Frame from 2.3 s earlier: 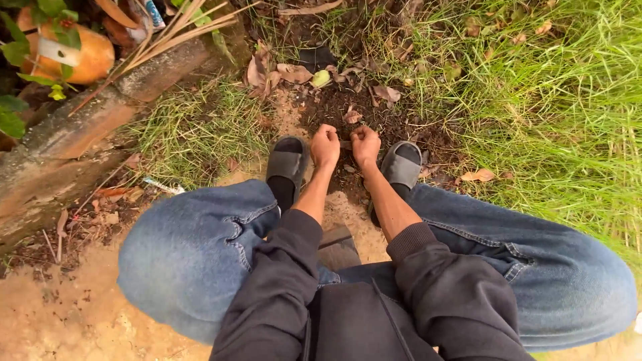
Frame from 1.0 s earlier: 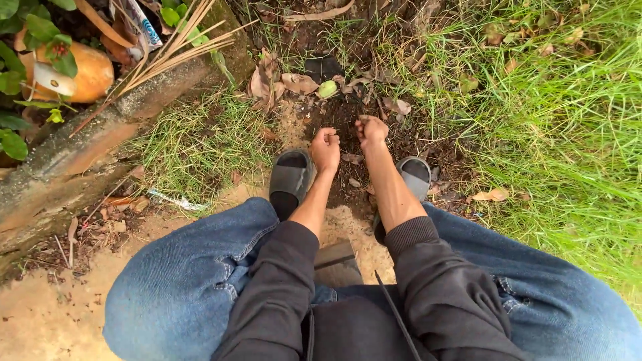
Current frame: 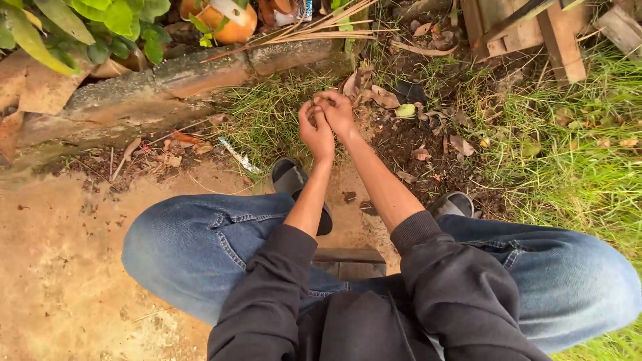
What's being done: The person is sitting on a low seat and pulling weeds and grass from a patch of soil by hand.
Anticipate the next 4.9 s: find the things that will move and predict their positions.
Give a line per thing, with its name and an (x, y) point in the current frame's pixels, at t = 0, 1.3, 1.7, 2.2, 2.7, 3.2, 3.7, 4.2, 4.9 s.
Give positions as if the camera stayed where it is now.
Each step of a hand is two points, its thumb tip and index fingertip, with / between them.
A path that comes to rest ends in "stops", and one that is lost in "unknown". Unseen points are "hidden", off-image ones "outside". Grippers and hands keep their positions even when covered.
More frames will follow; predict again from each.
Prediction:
left hand: (318, 109)/(310, 102) (437, 63)/(436, 67) (418, 103)/(413, 110) (393, 117)/(390, 121) (398, 122)/(396, 123) (398, 118)/(397, 120) (402, 106)/(401, 108) (368, 78)/(371, 83) (442, 54)/(437, 65)
right hand: (333, 105)/(328, 103) (483, 86)/(485, 88) (437, 118)/(443, 117) (422, 113)/(436, 117) (436, 104)/(442, 110) (430, 112)/(435, 115) (444, 100)/(438, 103) (403, 92)/(406, 98) (492, 102)/(482, 108)

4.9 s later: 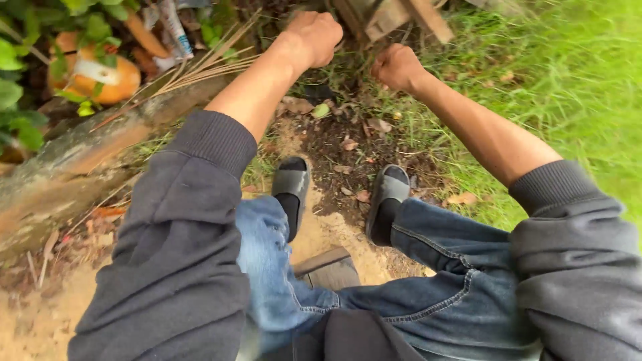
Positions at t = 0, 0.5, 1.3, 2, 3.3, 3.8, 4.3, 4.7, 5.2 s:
small tuft of grass: hidden hidden (383, 100) (381, 106) (351, 103) (232, 115) hidden hidden hidden
left hand: (320, 46)/(318, 57) (390, 66)/(388, 66) (360, 116)/(352, 120) (373, 103)/(371, 106) (346, 100)/(348, 100) (228, 108)/(233, 108) (227, 106)/(222, 118) (326, 74)/(335, 78) (387, 107)/(380, 114)
right hand: (378, 73)/(373, 82) (403, 108)/(411, 109) (396, 105)/(391, 110) (385, 111)/(379, 116) (356, 93)/(350, 93) (235, 109)/(231, 107) (286, 107)/(282, 109) (392, 76)/(382, 78) (411, 105)/(415, 114)

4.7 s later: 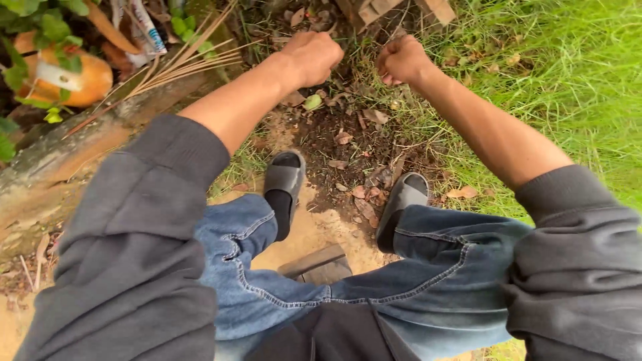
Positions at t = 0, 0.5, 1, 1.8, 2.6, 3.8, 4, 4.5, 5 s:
bunch of long stringy weeds: hidden (395, 80) (403, 105) (413, 96) (379, 114) (327, 79) (330, 85) (330, 59) (351, 85)
left hand: (310, 70)/(319, 75) (382, 98)/(374, 107) (393, 110)/(391, 115) (414, 95)/(412, 99) (381, 109)/(382, 111) (328, 82)/(328, 89) (330, 78)/(332, 87) (327, 69)/(329, 55) (354, 82)/(355, 78)
right hand: (384, 68)/(373, 71) (408, 95)/(412, 105) (412, 107)/(420, 115) (411, 103)/(411, 102) (382, 131)/(378, 131) (412, 117)/(405, 116) (383, 142)/(375, 140) (421, 135)/(421, 140) (383, 154)/(374, 151)

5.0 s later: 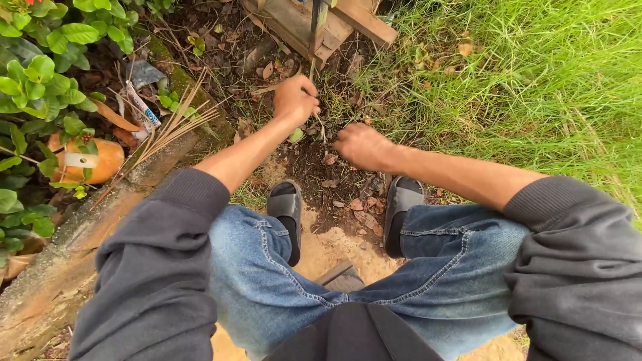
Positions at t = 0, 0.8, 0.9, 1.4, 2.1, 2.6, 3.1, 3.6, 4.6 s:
bunch of long stringy weeds: (314, 102) (323, 106) (314, 98) (320, 90) (337, 81) (281, 72) (239, 64) (317, 111) (106, 70)
left hand: (313, 98)/(314, 95) (316, 105)/(322, 105) (305, 101)/(313, 101) (310, 86)/(315, 83) (324, 67)/(336, 70) (266, 62)/(277, 61) (228, 62)/(242, 61) (318, 126)/(322, 110) (134, 74)/(136, 66)
right hand: (353, 150)/(347, 150) (382, 106)/(379, 93) (385, 114)/(379, 109) (342, 99)/(334, 100) (341, 99)/(344, 84) (361, 118)/(358, 118) (360, 112)/(352, 123) (327, 113)/(322, 116) (330, 102)/(328, 92)

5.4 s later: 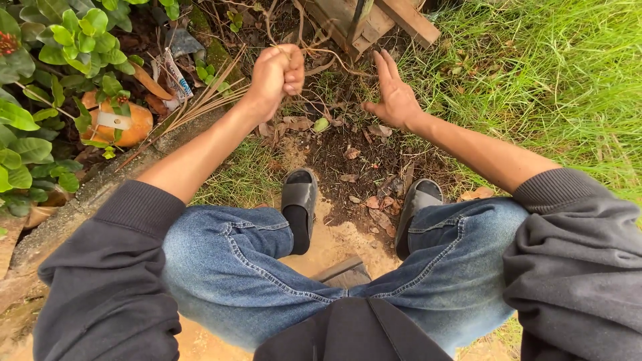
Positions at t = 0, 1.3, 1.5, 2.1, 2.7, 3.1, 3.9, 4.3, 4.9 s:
bunch of long stringy weeds: (299, 52) (314, 108) (271, 111) hidden hidden hidden hidden hidden hidden
left hand: (290, 68)/(292, 68) (302, 114)/(300, 116) (264, 121)/(257, 120) (185, 187)/(178, 184) (198, 186)/(192, 173) (213, 207)/(193, 158) (188, 144)/(179, 101) (203, 122)/(187, 105) (304, 94)/(300, 55)
right hand: (361, 110)/(372, 52) (342, 112)/(332, 99) (303, 115)/(291, 105) (205, 182)/(186, 162) (224, 174)/(212, 160) (243, 154)/(236, 149) (348, 120)/(337, 121) (363, 120)/(350, 119) (365, 112)/(354, 105)

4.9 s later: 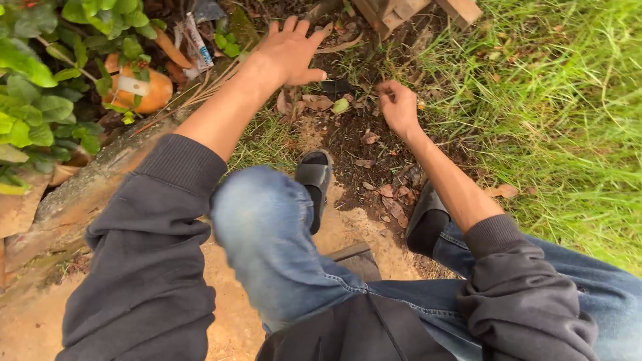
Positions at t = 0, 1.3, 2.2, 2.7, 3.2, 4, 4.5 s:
thin weed sprig: hidden hidden (410, 142) (398, 142) (393, 155) (410, 153) (396, 159)
left hand: (324, 74)/(323, 31) (450, 156)/(452, 158) (407, 172)/(409, 175) (399, 144)/(401, 144) (397, 162)/(396, 169) (400, 162)/(403, 165) (391, 165)/(391, 171)
right hand: (386, 97)/(376, 89) (478, 153)/(472, 151) (414, 148)/(410, 146) (398, 154)/(394, 151) (398, 163)/(395, 164) (423, 149)/(424, 144) (396, 168)/(393, 165)

